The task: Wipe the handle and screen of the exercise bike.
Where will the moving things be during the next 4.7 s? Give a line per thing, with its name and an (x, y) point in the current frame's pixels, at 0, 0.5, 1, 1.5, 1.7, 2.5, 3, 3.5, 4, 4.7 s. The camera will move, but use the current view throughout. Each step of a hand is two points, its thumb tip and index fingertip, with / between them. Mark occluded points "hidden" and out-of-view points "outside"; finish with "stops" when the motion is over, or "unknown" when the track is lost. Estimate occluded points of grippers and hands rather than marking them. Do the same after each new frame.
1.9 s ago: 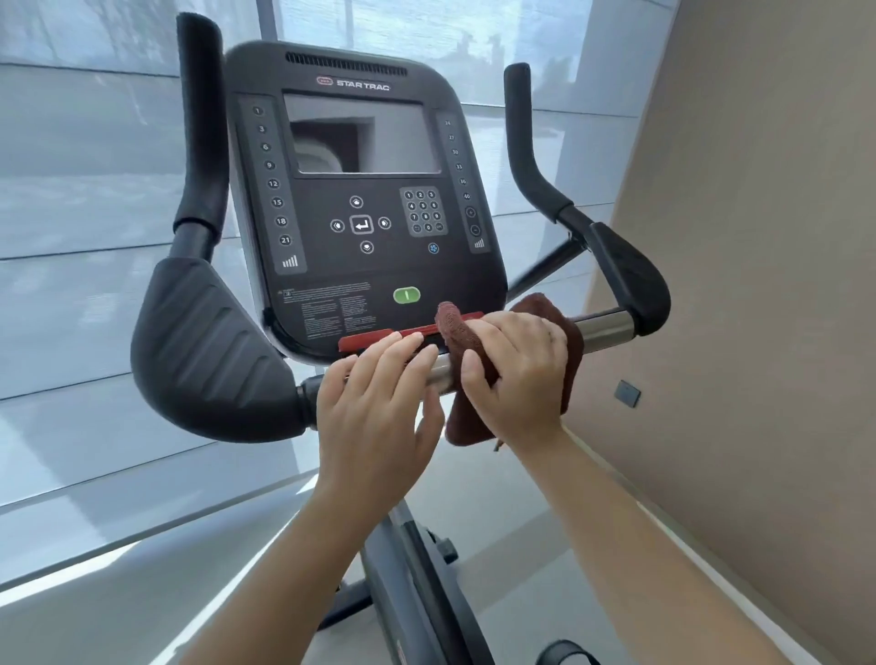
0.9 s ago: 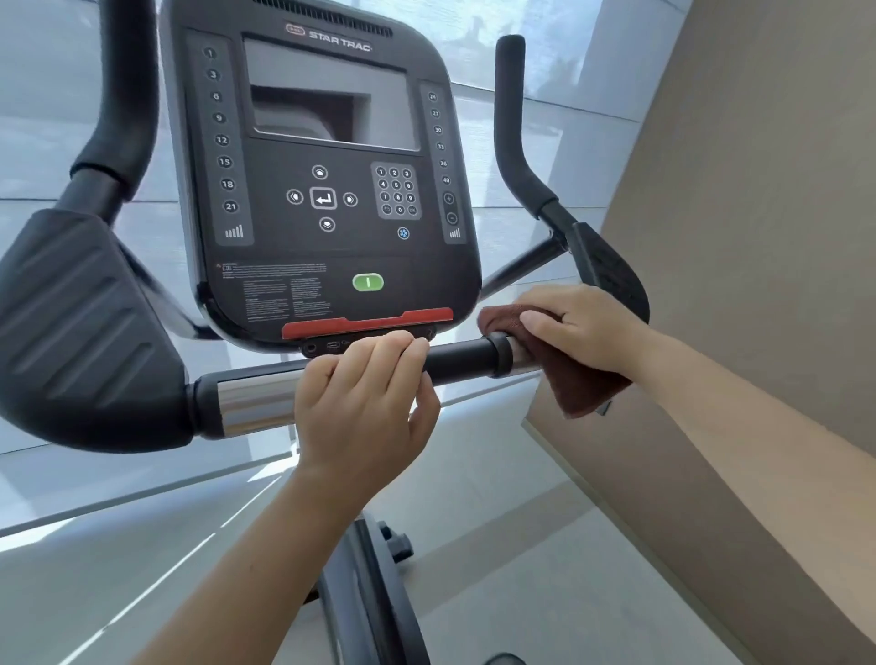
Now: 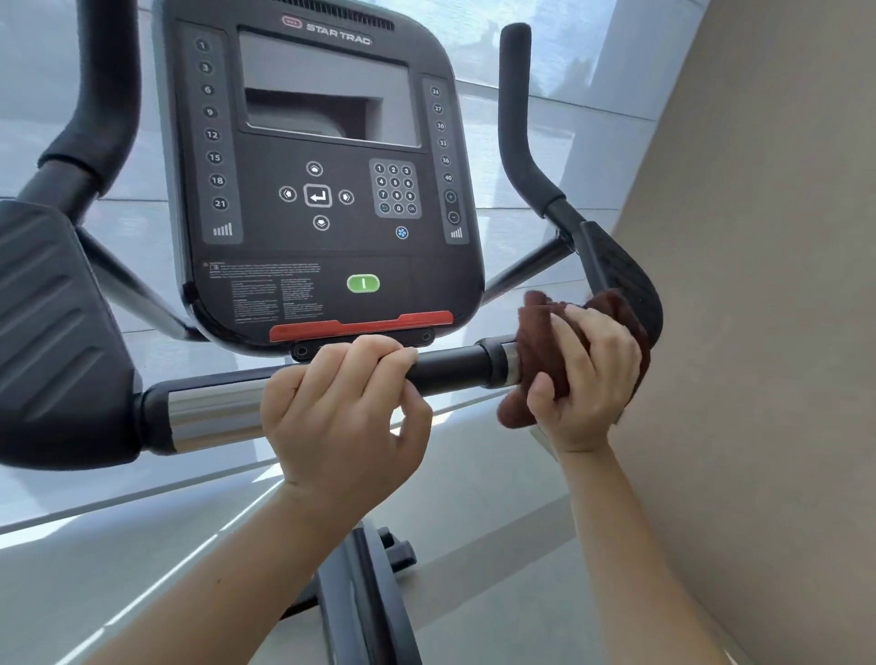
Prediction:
brown cleaning rag: (561, 351) (577, 350) (580, 355) (541, 373) (510, 376) (505, 572) hidden hidden hidden hidden
left hand: (389, 357)/(401, 351) (400, 362)/(403, 349) (399, 356)/(402, 353) (394, 362)/(401, 358) (400, 368)/(404, 364) (332, 542)/(387, 525) unknown
right hand: (549, 347)/(552, 309) (569, 361)/(576, 318) (564, 363)/(570, 319) (507, 346)/(513, 313) (466, 346)/(482, 315) (505, 494)/(528, 462) unknown

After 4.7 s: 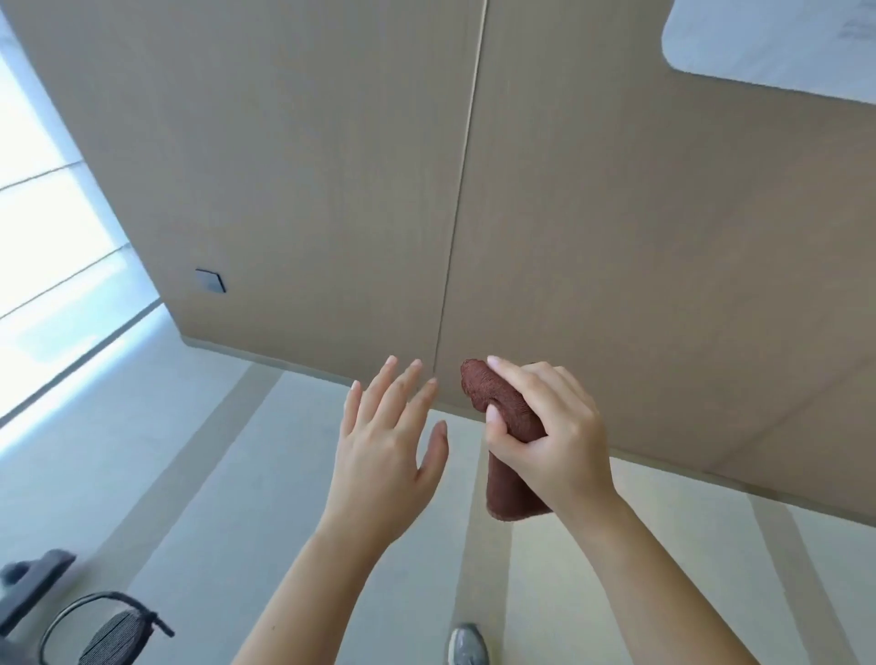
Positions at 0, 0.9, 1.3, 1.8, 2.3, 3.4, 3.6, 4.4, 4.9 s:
brown cleaning rag: (512, 437) (184, 217) outside outside outside outside outside outside outside
left hand: (437, 421)/(430, 388) (90, 255)/(56, 248) outside outside outside outside outside outside outside
right hand: (497, 396)/(492, 359) (151, 194)/(118, 167) outside outside outside outside outside outside outside

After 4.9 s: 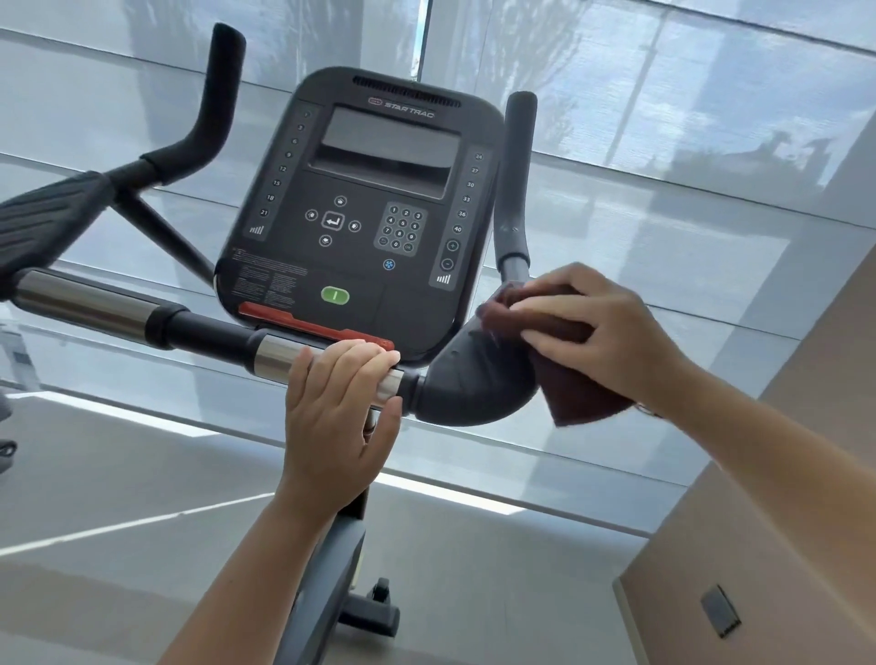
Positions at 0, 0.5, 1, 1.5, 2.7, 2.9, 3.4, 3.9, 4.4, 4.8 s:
brown cleaning rag: (564, 354) (545, 409) (549, 418) (556, 385) (448, 482) (502, 421) (531, 427) (591, 367) (587, 282) (531, 179)
left hand: (392, 381)/(389, 358) (392, 383)/(388, 366) (392, 384)/(390, 364) (389, 385)/(390, 368) (398, 398)/(392, 360) (399, 395)/(392, 360) (404, 395)/(395, 361) (488, 329)/(489, 292) (513, 252)/(508, 206) (527, 244)/(518, 192)
right hand: (526, 329)/(509, 304) (534, 378)/(543, 343) (530, 383)/(534, 344) (537, 351)/(520, 314) (420, 459)/(445, 421) (480, 406)/(495, 370) (507, 412)/(510, 369) (560, 350)/(549, 319) (564, 270)/(564, 235) (520, 169)/(522, 142)

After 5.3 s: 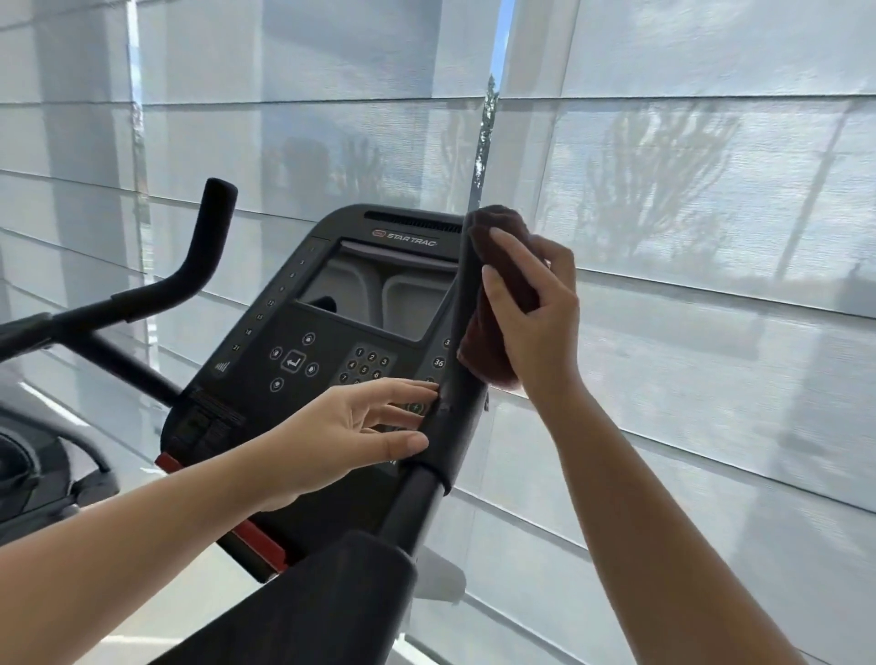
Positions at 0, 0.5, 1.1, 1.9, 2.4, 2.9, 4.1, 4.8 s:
brown cleaning rag: (495, 299) (517, 316) (481, 498) (479, 313) (496, 426) (479, 482) (487, 431) (464, 470)
left hand: (424, 443)/(445, 391) (423, 448)/(445, 393) (422, 450)/(440, 399) (427, 461)/(442, 406) (419, 465)/(433, 415) (414, 467)/(438, 423) (430, 445)/(439, 407) (442, 470)/(438, 416)
right hand: (490, 270)/(500, 228) (505, 285)/(521, 240) (456, 429)/(446, 390) (453, 307)/(438, 262) (452, 406)/(414, 384) (446, 453)/(413, 426) (474, 400)/(491, 357) (463, 430)/(475, 390)

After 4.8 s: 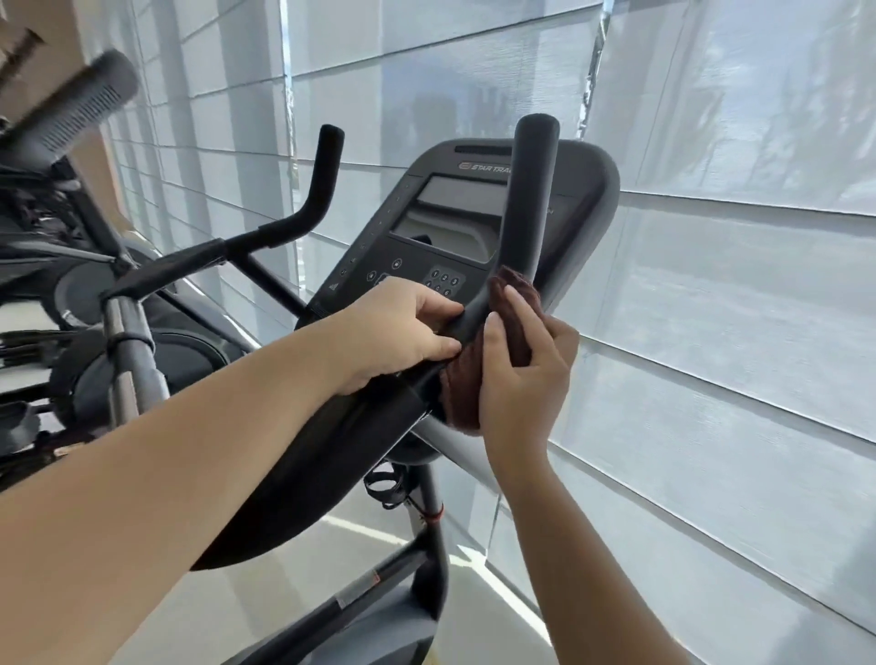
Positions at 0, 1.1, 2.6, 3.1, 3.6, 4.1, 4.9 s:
brown cleaning rag: (486, 351) (537, 270) (555, 251) (549, 250) (545, 271) (533, 260) (495, 340)
left hand: (464, 346)/(471, 308) (462, 346)/(478, 304) (495, 320)/(481, 309) (477, 327)/(482, 310) (475, 329)/(478, 303) (472, 331)/(472, 294) (500, 323)/(451, 301)
right hand: (488, 317)/(501, 282) (524, 264)/(535, 224) (554, 237)/(551, 207) (542, 237)/(557, 188) (535, 259)/(549, 215) (530, 250)/(533, 212) (494, 329)/(485, 301)

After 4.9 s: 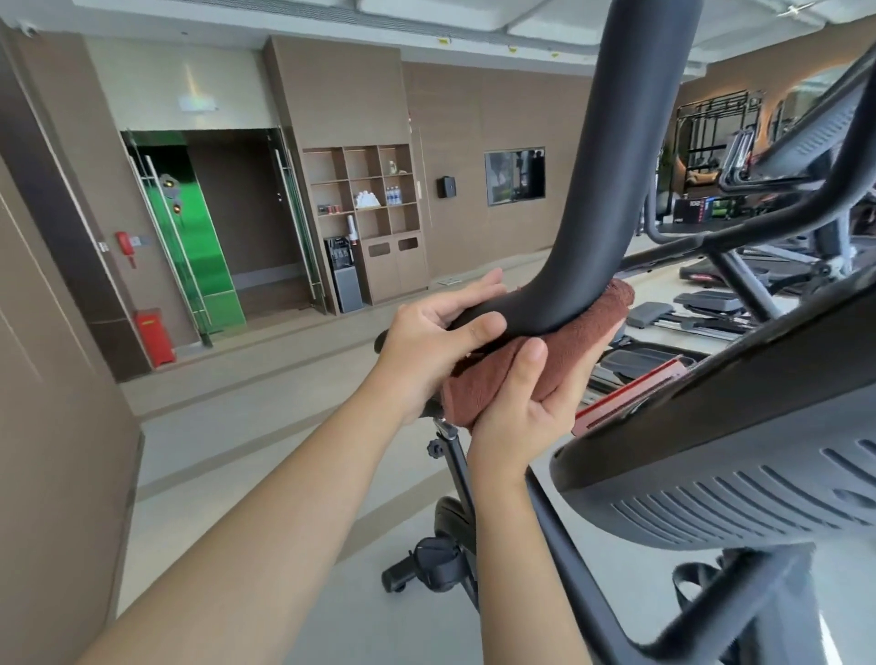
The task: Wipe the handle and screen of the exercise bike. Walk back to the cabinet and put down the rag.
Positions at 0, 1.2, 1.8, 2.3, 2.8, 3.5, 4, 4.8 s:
brown cleaning rag: (534, 357) (428, 458) (300, 396) (285, 404) (248, 356) (298, 305) (306, 284) (347, 257)
left hand: (505, 323)/(508, 287) (417, 342)/(435, 319) (255, 400)/(261, 385) (251, 408)/(251, 394) (209, 357)/(212, 353) (279, 309)/(280, 304) (293, 292)/(294, 288) (340, 260)/(339, 257)
right hand: (538, 342)/(607, 320) (422, 423)/(439, 349) (286, 385)/(281, 343) (273, 400)/(270, 377) (238, 354)/(239, 340) (293, 303)/(295, 296) (301, 282)/(302, 277) (344, 256)/(344, 251)

